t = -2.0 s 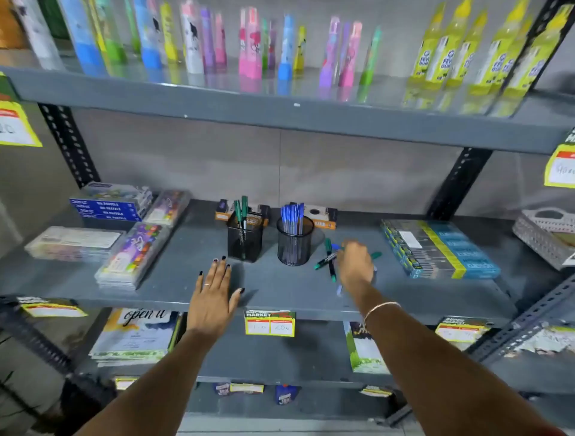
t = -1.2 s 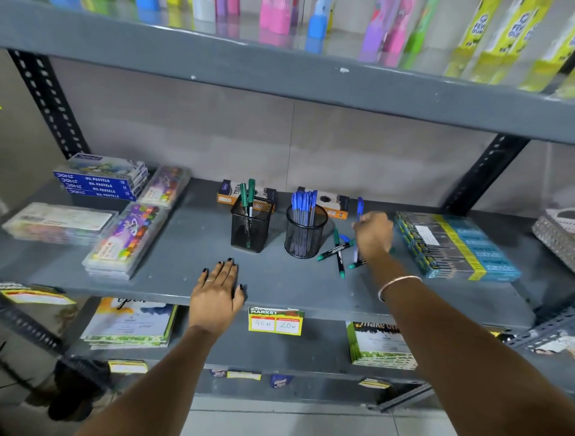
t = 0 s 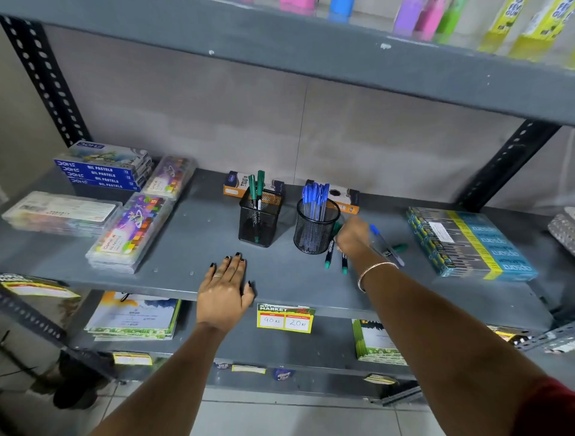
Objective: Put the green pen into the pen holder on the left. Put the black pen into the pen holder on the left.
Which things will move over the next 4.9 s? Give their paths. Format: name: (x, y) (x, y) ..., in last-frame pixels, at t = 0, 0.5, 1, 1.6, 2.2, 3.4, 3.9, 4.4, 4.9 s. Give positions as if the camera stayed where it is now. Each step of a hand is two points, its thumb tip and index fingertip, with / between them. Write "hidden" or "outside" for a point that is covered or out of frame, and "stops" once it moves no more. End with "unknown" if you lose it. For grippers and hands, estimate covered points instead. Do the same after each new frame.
green-capped black pen: (330, 251) (336, 255) (325, 150) (258, 194) hidden hidden hidden hidden hidden
green-capped black pen: (344, 262) (344, 262) (344, 262) (344, 262) (344, 262) (280, 165) (257, 205) hidden hidden
left hand: (245, 283)/(237, 271) (245, 283)/(237, 271) (215, 277)/(205, 265) stops
right hand: (345, 235)/(345, 231) (335, 240)/(337, 236) (320, 156)/(322, 157) (268, 195)/(267, 191) (344, 188)/(350, 193) (279, 174)/(286, 170) (267, 191)/(266, 186) (353, 203)/(351, 206) (388, 248)/(392, 245)

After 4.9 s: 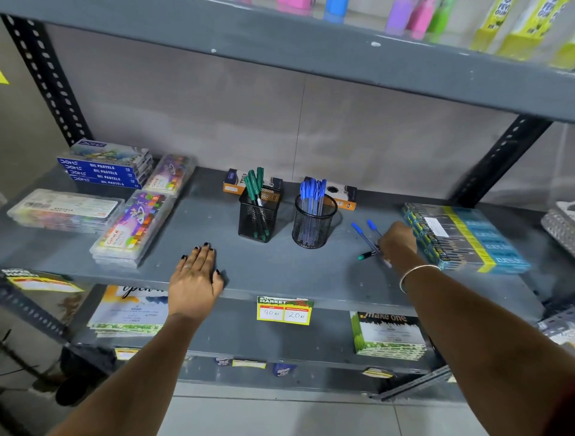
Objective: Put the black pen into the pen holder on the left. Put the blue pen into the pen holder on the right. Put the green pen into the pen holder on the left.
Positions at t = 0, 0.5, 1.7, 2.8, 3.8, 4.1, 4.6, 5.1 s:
green-capped black pen: (370, 254) (370, 254) (370, 254) (363, 250) (358, 221) (305, 158) (247, 188) (246, 195)
right hand: (385, 242)/(389, 239) (374, 244)/(383, 240) (338, 184)/(348, 180) (369, 249)/(368, 252) (348, 213)/(352, 216) (304, 176)/(305, 177) (265, 185)/(262, 183) (260, 189)/(260, 190)

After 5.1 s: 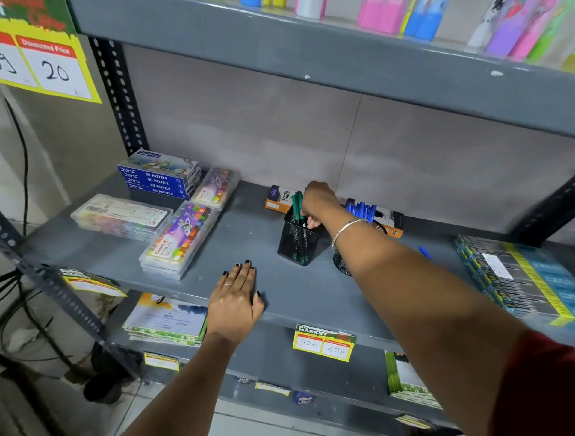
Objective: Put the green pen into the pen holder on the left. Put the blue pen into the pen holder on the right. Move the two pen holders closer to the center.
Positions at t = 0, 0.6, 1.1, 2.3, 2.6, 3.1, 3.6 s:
blue ballpoint pen: (427, 255) (429, 256) (431, 257) (367, 224) (365, 230) hidden hidden
round black mesh pen holder: (352, 252) (352, 252) (352, 252) (352, 252) (352, 252) (365, 250) (366, 247)
left hand: (253, 295)/(245, 282) (254, 294)/(246, 282) (253, 294)/(246, 281) (254, 294)/(246, 279) (255, 295)/(247, 280) (300, 262)/(260, 232) (313, 257)/(283, 237)
right hand: (305, 209)/(305, 210) (361, 196)/(371, 196) (433, 269)/(435, 264) (370, 225)/(371, 220) (373, 227)/(370, 219) (348, 253)/(390, 241) (339, 259)/(371, 249)

